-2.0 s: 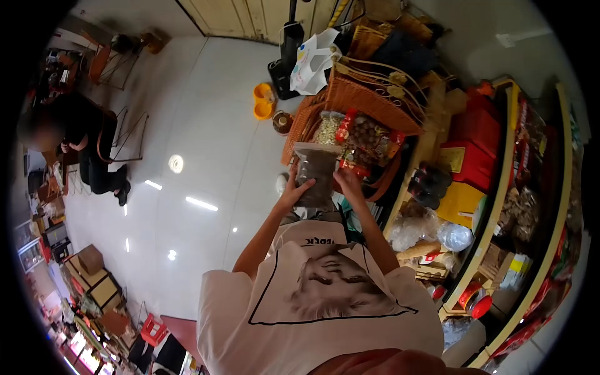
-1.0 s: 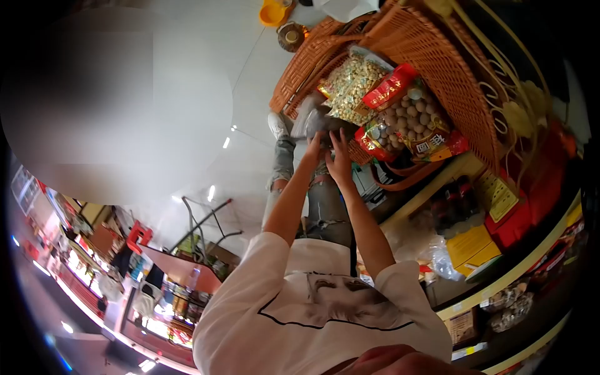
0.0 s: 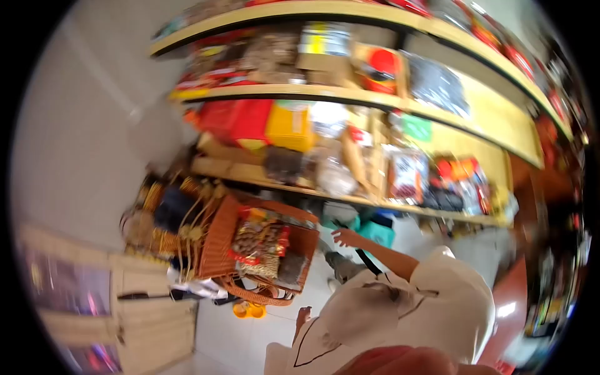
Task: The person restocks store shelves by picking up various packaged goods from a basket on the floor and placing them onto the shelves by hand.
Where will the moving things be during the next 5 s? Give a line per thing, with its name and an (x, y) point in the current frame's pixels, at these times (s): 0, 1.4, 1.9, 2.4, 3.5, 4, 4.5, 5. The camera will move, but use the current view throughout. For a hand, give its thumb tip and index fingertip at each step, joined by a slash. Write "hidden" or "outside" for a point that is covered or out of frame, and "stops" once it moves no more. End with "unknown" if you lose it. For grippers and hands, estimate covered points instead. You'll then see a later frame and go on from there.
large clear bag of gray-black packets: (444, 90) (444, 90) (444, 90) (444, 87) (457, 96) (476, 217) (416, 301) (354, 309)
left hand: (312, 309)/(311, 310) (369, 285)/(366, 287) (443, 183)/(439, 178) (464, 116)/(458, 107) (489, 121)/(466, 115) (491, 260)/(461, 258) (432, 331)/(404, 337) (364, 337)/(352, 344)
right hand: (337, 237)/(330, 235) (452, 239)/(448, 240) (493, 158)/(488, 157) (468, 98)/(460, 99) unknown

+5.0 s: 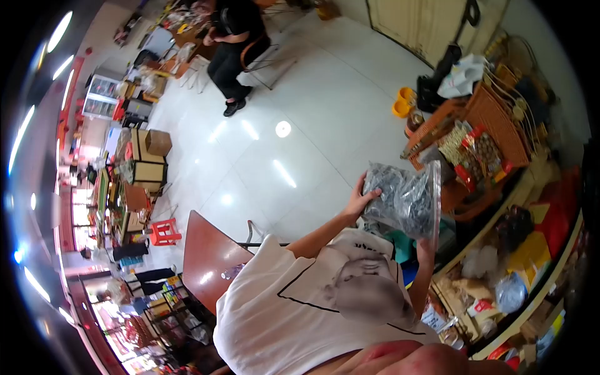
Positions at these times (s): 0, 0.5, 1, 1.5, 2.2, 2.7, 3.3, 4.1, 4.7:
large clear bag of gray-black packets: (402, 200) (426, 189) (450, 158) (444, 161) stops
left hand: (378, 190)/(369, 172) (421, 171)/(413, 154) (446, 147)/(446, 127) (443, 147)/(436, 132) (401, 133)/(399, 132) (398, 188)/(395, 187) (405, 306)/(411, 303) outside outside
right hand: (424, 242)/(430, 216) (448, 207)/(450, 202) (457, 166)/(461, 169) (448, 171)/(455, 184) (404, 238)/(402, 245) (389, 278)/(393, 277) (365, 331)/(368, 324) outside outside

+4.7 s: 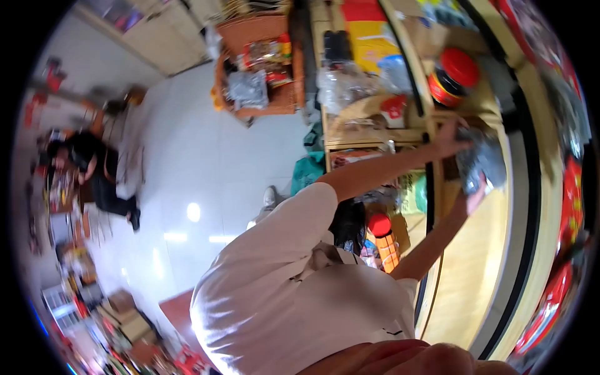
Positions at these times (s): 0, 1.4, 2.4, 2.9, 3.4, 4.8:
large clear bag of gray-black packets: (481, 161) (188, 168) (247, 52) stops
left hand: (469, 146)/(464, 127) (161, 183)/(161, 171) (242, 56)/(236, 53) (226, 77)/(225, 77) (199, 132)/(201, 135) (268, 163)/(270, 163)
right hand: (475, 178)/(478, 171) (181, 169)/(192, 156) (246, 49)/(257, 42) (250, 68)/(257, 59) (273, 216)/(277, 219) (291, 252)/(294, 251)

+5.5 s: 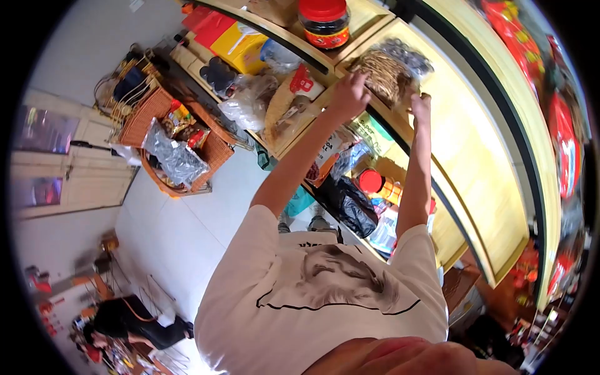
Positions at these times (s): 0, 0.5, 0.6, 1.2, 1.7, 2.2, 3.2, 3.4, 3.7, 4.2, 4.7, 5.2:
clear bag of brown dried roots: (382, 75) (389, 71) (387, 73) (242, 233) (196, 258) (181, 197) (161, 124) stops
left hand: (369, 91)/(368, 73) (380, 93)/(368, 69) (374, 91)/(362, 66) (209, 241)/(218, 231) (183, 276)/(186, 269) (165, 207)/(166, 203) (154, 132)/(147, 132) (156, 133)/(147, 135) (157, 143)/(145, 147) (241, 279)/(251, 274) (242, 204)/(240, 201) (317, 173)/(320, 164)
right hand: (408, 88)/(420, 95) (388, 79)/(401, 70) (381, 80)/(400, 70) (224, 241)/(230, 221) (183, 261)/(188, 245) (180, 190)/(192, 183) (160, 144)/(167, 134) (201, 185)/(211, 180) (240, 242)/(243, 242) (247, 295)/(246, 292) (275, 250)/(275, 247) (365, 173)/(367, 164)

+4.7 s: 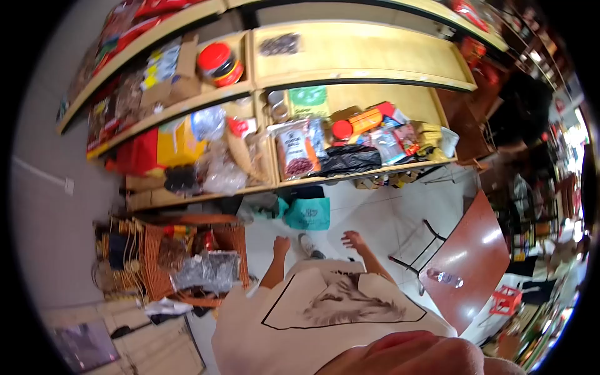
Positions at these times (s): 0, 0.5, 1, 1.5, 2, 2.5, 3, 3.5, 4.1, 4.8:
small clear bag of dark round dried fruits: (280, 44) (280, 44) (280, 45) (294, 70) (298, 258) (272, 283) (203, 261) (166, 257) (165, 257) (272, 225)
left hand: (289, 235)/(286, 237) (309, 133)/(305, 128) (295, 53)/(290, 52) (267, 78)/(272, 71) (300, 278)/(289, 275) (274, 301)/(270, 299) (201, 274)/(197, 275) (164, 270)/(163, 276) (160, 267)/(162, 269) (259, 224)/(254, 223)
right hand: (345, 231)/(343, 232) (330, 103)/(326, 103) (294, 38)/(295, 43) (312, 60)/(304, 62) (296, 245)/(292, 242) (273, 270)/(268, 262) (206, 249)/(206, 245) (171, 247)/(174, 238) (178, 255)/(183, 251) (290, 233)/(287, 231)

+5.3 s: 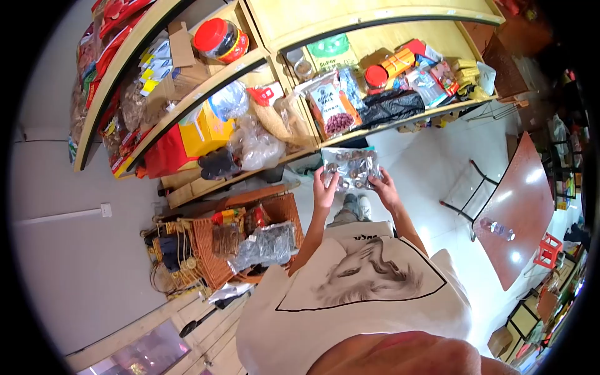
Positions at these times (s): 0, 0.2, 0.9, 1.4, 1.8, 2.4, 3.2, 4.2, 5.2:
clear bag of brown dried roots: (226, 240) (226, 240) (226, 240) (226, 240) (226, 240) (226, 240) (222, 250) (380, 118) (279, 18)
small clear bag of dark round dried fruits: (351, 169) (345, 154) (307, 23) outside stops
left hand: (337, 175)/(327, 166) (332, 163)/(322, 153) (294, 33)/(266, 21) (275, 15)/(264, 4) (274, 30)/(263, 24) (257, 254)/(256, 259) (217, 258)/(216, 262) (378, 140)/(355, 116) (279, 31)/(264, 20)
right hand: (371, 178)/(372, 167) (365, 163)/(367, 152) (331, 23)/(328, 16) (297, 2)/outside (288, 2)/outside (254, 190)/(254, 189) (231, 243)/(232, 242) (404, 131)/(403, 121) (298, 25)/(298, 13)

